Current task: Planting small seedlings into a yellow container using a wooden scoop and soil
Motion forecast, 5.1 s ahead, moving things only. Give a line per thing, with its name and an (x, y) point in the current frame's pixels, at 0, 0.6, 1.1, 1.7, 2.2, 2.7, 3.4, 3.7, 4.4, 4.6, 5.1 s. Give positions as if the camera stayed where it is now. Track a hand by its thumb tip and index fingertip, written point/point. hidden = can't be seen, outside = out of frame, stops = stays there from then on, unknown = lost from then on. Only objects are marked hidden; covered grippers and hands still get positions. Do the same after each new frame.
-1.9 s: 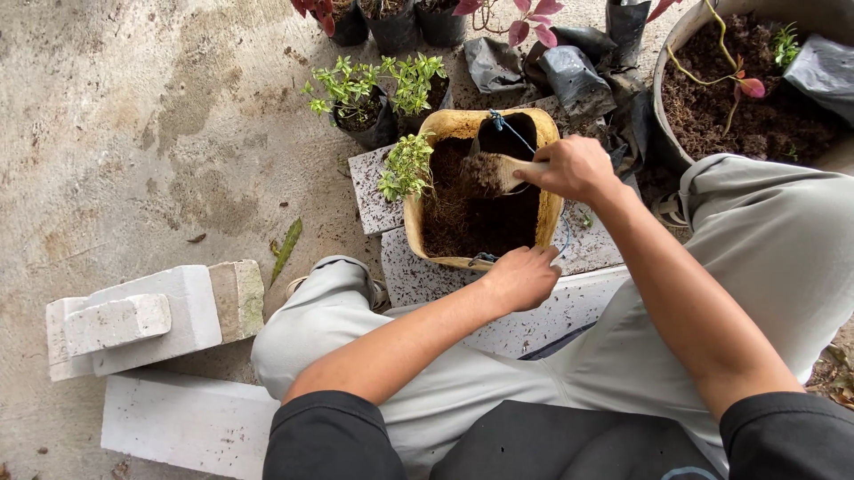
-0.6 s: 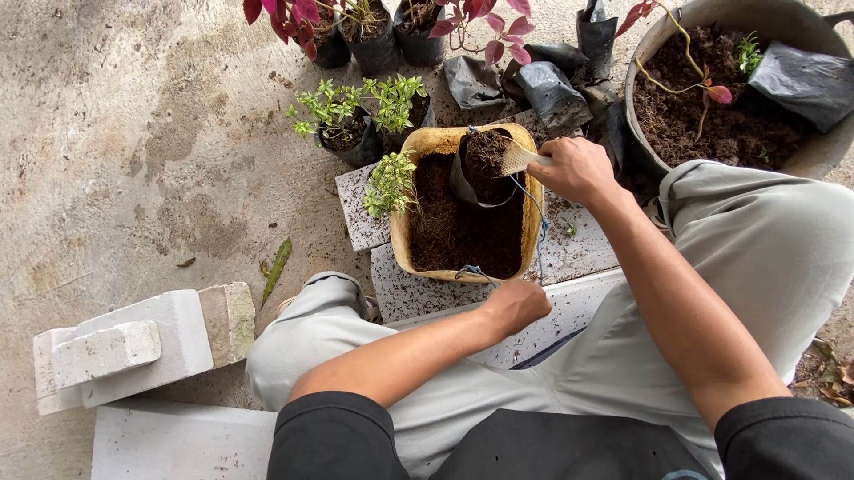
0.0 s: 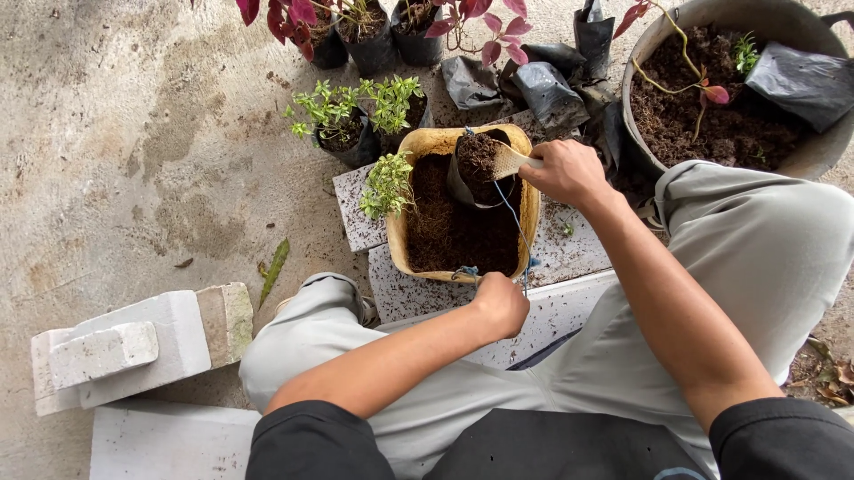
wooden scoop: (500, 160) (499, 158) (499, 157) (497, 159) (499, 160) (501, 158) (501, 158) (500, 189) (482, 179) stops
left hand: (509, 313)/(504, 314) (470, 263)/(477, 263) (482, 298)/(484, 299) (510, 294)/(516, 295) (546, 275)/(532, 255) (523, 228)/(505, 227) (455, 180)/(464, 167) (454, 181)/(456, 173) (438, 183)/(447, 179) (437, 183)/(445, 178) (443, 183)/(449, 171)
right hand: (521, 166)/(532, 170) (521, 162)/(533, 168) (523, 160)/(532, 167) (519, 163)/(528, 167) (518, 160)/(530, 166) (525, 162)/(534, 168) (538, 181)/(533, 178) (529, 191)/(533, 197) (501, 194)/(506, 198) (496, 198)/(499, 194) (492, 192)/(497, 202)

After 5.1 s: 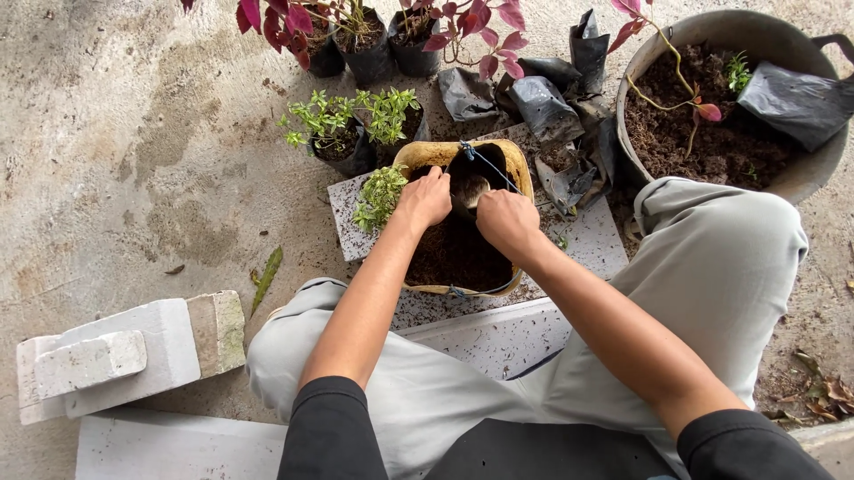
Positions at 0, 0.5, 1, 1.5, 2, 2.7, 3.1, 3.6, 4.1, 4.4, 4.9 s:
wooden scoop: (475, 192) (474, 192) (471, 186) (479, 179) (469, 198) (485, 203) (471, 193) (474, 188) (465, 204) (450, 216) (444, 250)
green seedling with bare roots: (380, 199) (380, 199) (380, 199) (380, 199) (380, 199) (380, 199) (371, 204) (361, 181) (326, 161) (322, 142) (327, 151)
left hand: (441, 196)/(447, 184) (439, 193)/(446, 181) (438, 195)/(445, 178) (437, 200)/(445, 179) (436, 194)/(446, 176) (428, 210)/(439, 196) (399, 228)/(401, 226) (372, 182)/(376, 186) (340, 163)/(341, 158) (336, 139)/(340, 131) (345, 145)/(352, 140)
right hand: (490, 207)/(494, 216) (491, 205)/(495, 215) (492, 199)/(493, 204) (499, 193)/(502, 200) (488, 206)/(493, 214) (505, 205)/(510, 214) (498, 201)/(506, 208) (507, 192)/(507, 188) (501, 207)/(503, 229) (470, 232)/(466, 230) (464, 251)/(462, 254)

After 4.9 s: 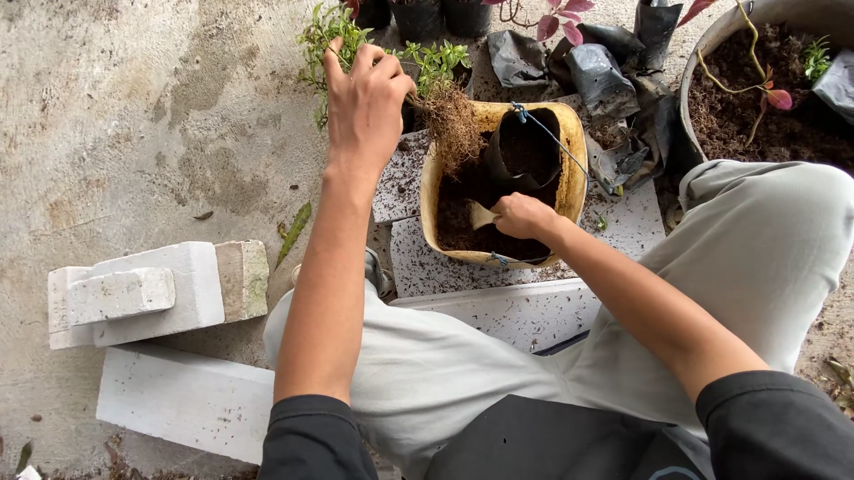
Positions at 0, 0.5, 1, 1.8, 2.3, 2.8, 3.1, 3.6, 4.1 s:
wooden scoop: (482, 216) (483, 231) (493, 206) (541, 169) (570, 124) (574, 123) (572, 127) (571, 123) (548, 153)
green seedling with bare roots: (390, 88) (391, 92) (390, 97) (427, 155) (414, 194) (426, 208) stops
left hand: (402, 88)/(410, 83) (405, 95)/(416, 90) (399, 108)/(410, 97) (434, 160)/(439, 167) (470, 185)/(458, 179) (493, 188)/(476, 189) (506, 209)/(512, 198) (502, 219)/(503, 202) (492, 199)/(499, 192)
right hand: (503, 218)/(499, 222) (486, 232)/(494, 228) (505, 208)/(514, 199) (557, 170)/(573, 166) (586, 135)/(597, 129) (591, 137)/(600, 129) (585, 140)/(596, 134) (586, 135)/(596, 127) (572, 166)/(565, 158)

